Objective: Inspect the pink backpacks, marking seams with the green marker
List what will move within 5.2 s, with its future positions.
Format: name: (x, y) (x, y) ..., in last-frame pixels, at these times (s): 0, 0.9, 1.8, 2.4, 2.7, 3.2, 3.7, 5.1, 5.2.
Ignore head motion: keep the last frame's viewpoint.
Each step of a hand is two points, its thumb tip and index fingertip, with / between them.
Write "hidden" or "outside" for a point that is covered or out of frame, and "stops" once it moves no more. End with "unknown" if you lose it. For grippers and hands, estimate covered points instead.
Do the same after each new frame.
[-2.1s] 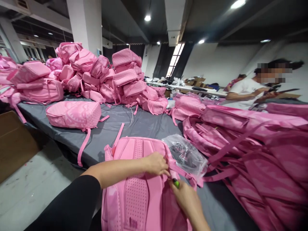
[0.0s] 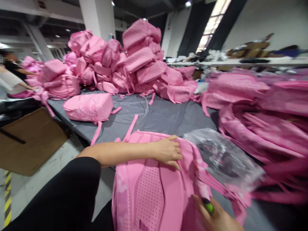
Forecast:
pink patterned backpack: (156, 183) (154, 177) (159, 176) (158, 173) (162, 186) (158, 188) (166, 226) outside outside
green marker: hidden outside outside (221, 222) (225, 224) outside outside outside (217, 230)
left hand: (177, 168)/(171, 159) (177, 192)/(179, 185) (188, 196)/(183, 194) (187, 194)/(184, 193) (189, 192)/(185, 190) (182, 180)/(180, 170) (187, 204)/(180, 198) (180, 182)/(200, 171) (179, 181)/(200, 169)

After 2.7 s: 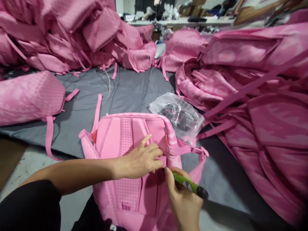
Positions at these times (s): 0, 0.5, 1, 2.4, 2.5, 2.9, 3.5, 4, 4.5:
pink patterned backpack: (135, 170) (131, 173) (139, 217) (149, 219) (147, 212) (144, 203) (146, 197) stops
green marker: (188, 184) (194, 191) (183, 213) (185, 211) (182, 202) (174, 189) (171, 185) stops
left hand: (159, 165)/(156, 164) (152, 157)/(149, 147) (156, 187)/(150, 181) (151, 160)/(166, 143) (150, 158)/(166, 141) (150, 152)/(165, 137) (156, 160)/(183, 147) (156, 151)/(170, 140) (155, 149)/(169, 138)
right hand: (166, 168)/(166, 169) (171, 173)/(170, 167) (165, 193)/(161, 173) (170, 201)/(163, 185) (167, 193)/(160, 182) (164, 183)/(159, 176) (160, 179)/(158, 171) (160, 178)/(157, 171) (160, 172)/(158, 169)

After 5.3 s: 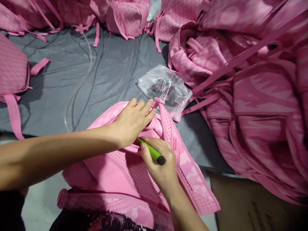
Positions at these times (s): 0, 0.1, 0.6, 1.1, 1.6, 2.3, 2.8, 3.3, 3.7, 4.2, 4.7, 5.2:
pink patterned backpack: (132, 167) (135, 170) (137, 176) (139, 176) (139, 177) (139, 173) (136, 171) (134, 172) (133, 174) (133, 168) (146, 151) (133, 133)
green marker: (152, 150) (156, 154) (145, 152) (145, 150) (145, 149) (147, 148) (137, 143) (138, 144) (136, 144) (150, 144) (162, 112) hidden
left hand: (140, 126)/(155, 110) (135, 130)/(154, 109) (123, 130)/(151, 110) (124, 127)/(150, 111) (126, 122)/(147, 110) (119, 120)/(145, 106) (120, 120)/(143, 105) (119, 121)/(143, 105) (120, 120)/(142, 106) (117, 121)/(141, 106) (116, 120)/(141, 106) (119, 128)/(144, 102)
right hand: (146, 146)/(143, 142) (146, 146)/(143, 142) (137, 147)/(135, 140) (137, 145)/(136, 137) (137, 144)/(136, 138) (137, 144)/(136, 138) (130, 140)/(129, 135) (129, 139)/(127, 134) (128, 139)/(126, 134) (151, 136)/(141, 134) (162, 110)/(163, 108) (158, 108)/(155, 101)

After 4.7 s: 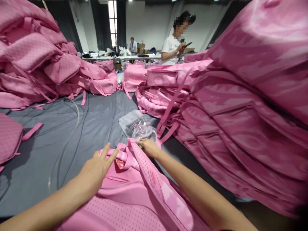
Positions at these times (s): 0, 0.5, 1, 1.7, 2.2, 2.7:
pink patterned backpack: (128, 196) (114, 177) (112, 188) outside outside outside
green marker: (141, 146) hidden hidden (174, 178) (143, 172) (116, 185)
clear plastic bag of black labels: (138, 126) (135, 126) (134, 126) (130, 133) stops
small black label: hidden hidden hidden (132, 181) (120, 172) hidden
left hand: (95, 169)/(116, 149) (100, 175)/(118, 145) (97, 175)/(117, 145) (114, 186)/(121, 183) (95, 193)/(97, 176) (96, 195)/(82, 170)
right hand: (141, 144)/(141, 142) (138, 142)/(135, 137) (144, 142)/(140, 144) (145, 176)/(141, 164) (132, 172)/(130, 171) (120, 184)/(118, 187)

